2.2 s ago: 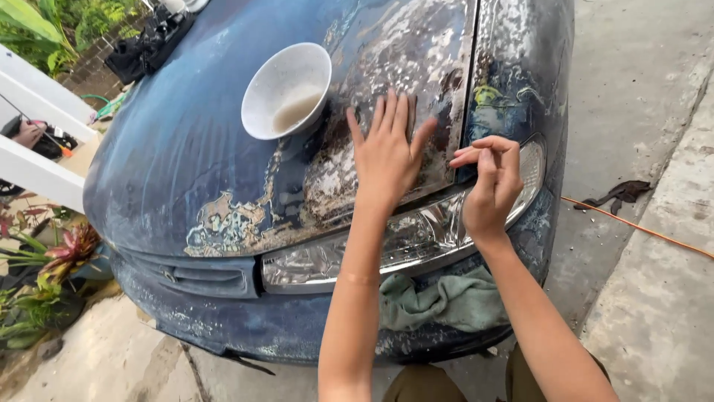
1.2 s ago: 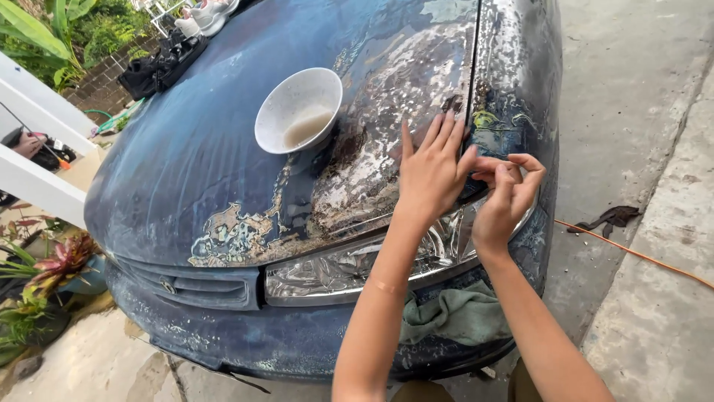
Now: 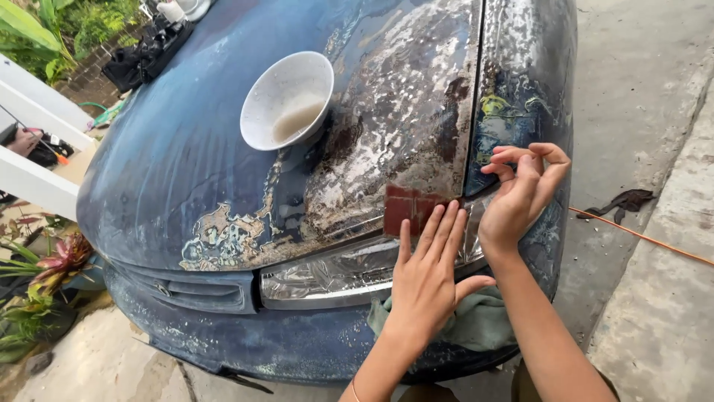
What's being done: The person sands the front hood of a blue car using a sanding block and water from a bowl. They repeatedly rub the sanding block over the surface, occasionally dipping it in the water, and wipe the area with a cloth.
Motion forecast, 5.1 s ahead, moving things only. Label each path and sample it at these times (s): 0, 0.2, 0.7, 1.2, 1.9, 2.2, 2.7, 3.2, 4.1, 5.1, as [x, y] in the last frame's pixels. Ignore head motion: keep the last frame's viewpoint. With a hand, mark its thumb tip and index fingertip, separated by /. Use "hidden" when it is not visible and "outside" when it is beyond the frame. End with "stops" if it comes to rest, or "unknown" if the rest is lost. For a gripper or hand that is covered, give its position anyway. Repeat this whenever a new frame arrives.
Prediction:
reddish-brown sandpaper piece: [417, 212] [417, 214] [418, 166] [416, 150] [426, 175] [413, 141] [409, 127] [413, 114] [420, 173] [387, 136]
left hand: [496, 282]/[464, 210] [498, 292]/[465, 213] [450, 195]/[419, 149] [476, 203]/[447, 148] [488, 248]/[455, 170] [495, 194]/[441, 131] [470, 162]/[438, 116] [469, 142]/[440, 95] [501, 232]/[449, 168] [450, 154]/[416, 121]
right hand: [529, 160]/[531, 154] [528, 160]/[532, 154] [514, 158]/[523, 150] [521, 158]/[528, 149] [522, 161]/[524, 155] [526, 157]/[533, 149] [518, 162]/[527, 153] [509, 164]/[519, 158] [505, 165]/[517, 159] [526, 165]/[523, 154]

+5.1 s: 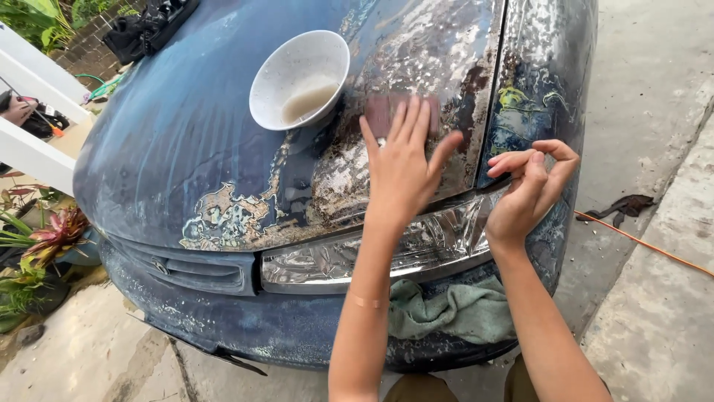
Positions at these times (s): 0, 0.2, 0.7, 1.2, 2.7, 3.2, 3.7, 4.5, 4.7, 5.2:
reddish-brown sandpaper piece: [402, 116] [406, 170] [409, 169] [399, 131] [416, 124] [426, 118] [401, 158] [406, 140] [379, 182] [405, 150]
left hand: [467, 137]/[431, 104] [477, 218]/[432, 163] [481, 210]/[436, 160] [459, 155]/[424, 111] [384, 232]/[359, 210] [380, 244]/[356, 216] [385, 249]/[349, 217] stops
right hand: [541, 155]/[539, 144] [550, 158]/[540, 142] [552, 157]/[544, 143] [547, 155]/[540, 149] [370, 142]/[384, 99] [367, 139]/[396, 92] [376, 180]/[364, 151] [352, 146]/[383, 101] [352, 214]/[353, 158] [373, 175]/[384, 119]

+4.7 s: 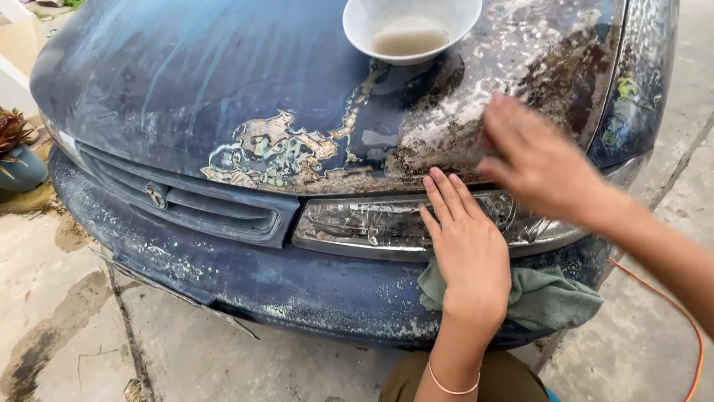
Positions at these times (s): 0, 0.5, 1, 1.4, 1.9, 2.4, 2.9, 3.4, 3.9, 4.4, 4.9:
reddish-brown sandpaper piece: [520, 136] [549, 109] [584, 83] [590, 94] [593, 92] [536, 177] [559, 146] [578, 125] [581, 141] [605, 120] [591, 113]
left hand: [473, 219]/[450, 174] [477, 222]/[452, 173] [472, 223]/[455, 174] [471, 221]/[456, 177] [472, 218]/[460, 175] [470, 221]/[459, 178] [467, 225]/[461, 179] [470, 227]/[460, 178] [468, 231]/[461, 178] [464, 233]/[463, 177] [471, 234]/[466, 182]
right hand: [478, 166]/[484, 106] [506, 129]/[523, 73] [546, 89]/[554, 52] [543, 109]/[560, 63] [547, 95]/[581, 50] [488, 188]/[510, 132] [514, 150]/[539, 97] [541, 126]/[568, 79] [552, 139]/[570, 86] [572, 108]/[603, 66] [555, 113]/[572, 75]

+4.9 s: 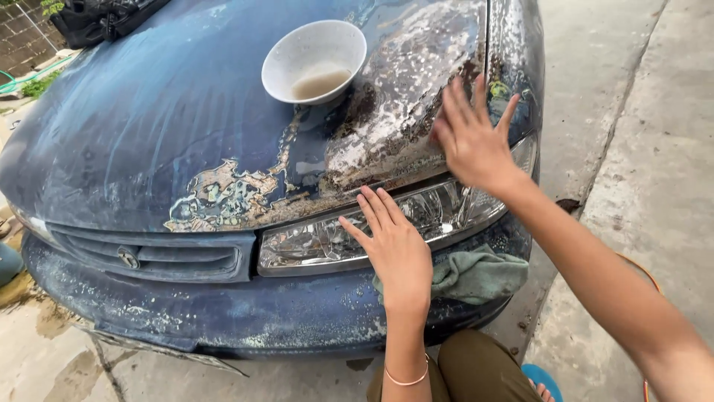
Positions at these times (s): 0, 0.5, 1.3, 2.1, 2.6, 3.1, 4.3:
reddish-brown sandpaper piece: [462, 117] [457, 84] [461, 88] [450, 178] [444, 151] [421, 185] [423, 163]
left hand: [396, 232]/[380, 190] [472, 182]/[452, 145] [482, 194]/[441, 157] [399, 205]/[388, 165] [392, 216]/[387, 173] [387, 216]/[391, 177] [402, 216]/[388, 176]
right hand: [432, 123]/[443, 91] [438, 75]/[445, 49] [432, 102]/[435, 74] [417, 221]/[421, 163] [404, 180]/[425, 128] [394, 215]/[396, 169] [398, 177]/[403, 141]

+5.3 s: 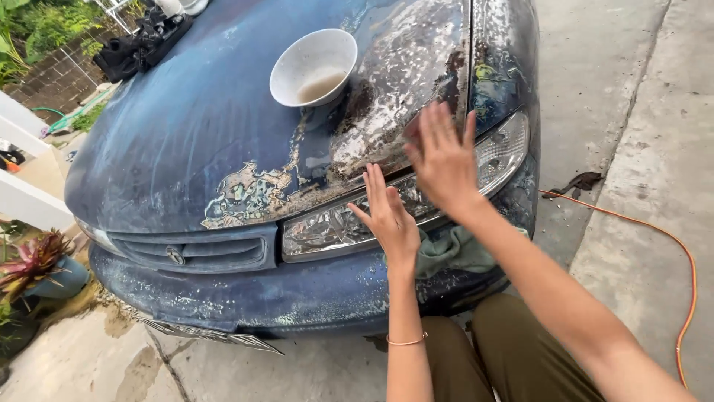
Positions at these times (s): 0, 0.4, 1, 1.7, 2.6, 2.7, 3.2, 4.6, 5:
reddish-brown sandpaper piece: [432, 132] [407, 168] [401, 127] [423, 139] [423, 150] [397, 132] [376, 134] [402, 164] [392, 148]
left hand: [391, 191]/[377, 164] [454, 171]/[408, 144] [440, 134]/[403, 101] [463, 159]/[418, 118] [458, 163]/[424, 121] [426, 140]/[392, 107] [381, 128]/[362, 108] [412, 160]/[384, 135] [419, 155]/[389, 130]
right hand: [400, 149]/[420, 112] [474, 111]/[449, 95] [446, 83]/[429, 90] [457, 76]/[435, 88] [461, 71]/[436, 89] [462, 73]/[436, 91] [458, 75]/[438, 96] [467, 85]/[443, 102] [464, 86]/[445, 102]

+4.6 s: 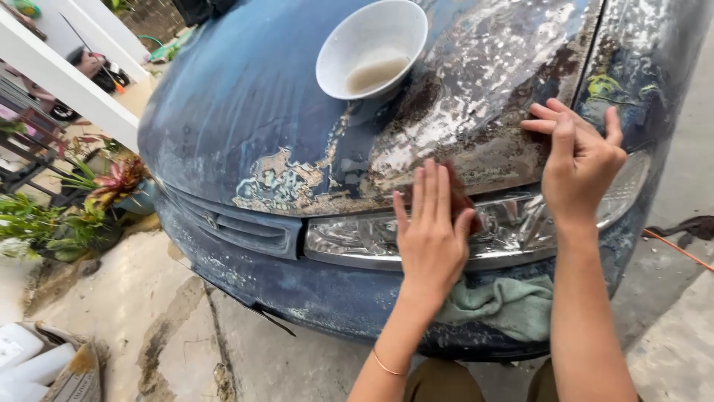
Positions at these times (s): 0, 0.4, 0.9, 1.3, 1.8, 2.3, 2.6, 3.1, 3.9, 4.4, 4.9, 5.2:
reddish-brown sandpaper piece: [448, 201] [440, 178] [451, 188] [470, 188] [479, 181] [478, 157] [484, 165] [491, 164] [489, 137] [494, 140] [490, 151] [476, 153]
left hand: [462, 199]/[435, 159] [472, 196]/[443, 153] [495, 208]/[458, 155] [521, 209]/[478, 153] [532, 207]/[489, 147] [525, 181]/[490, 131] [538, 195]/[507, 141] [558, 214]/[516, 143] [588, 205]/[542, 127] [591, 207]/[549, 139] [575, 227]/[539, 161] [474, 250]/[460, 215]
right hand: [567, 114]/[527, 127] [563, 115]/[530, 127] [563, 117]/[527, 129] [566, 117]/[527, 129] [570, 118]/[529, 131] [570, 119]/[529, 127] [576, 118]/[531, 128] [615, 118]/[561, 118] [621, 118]/[566, 119] [634, 127]/[570, 129] [641, 129]/[577, 128] [453, 155]/[454, 114]

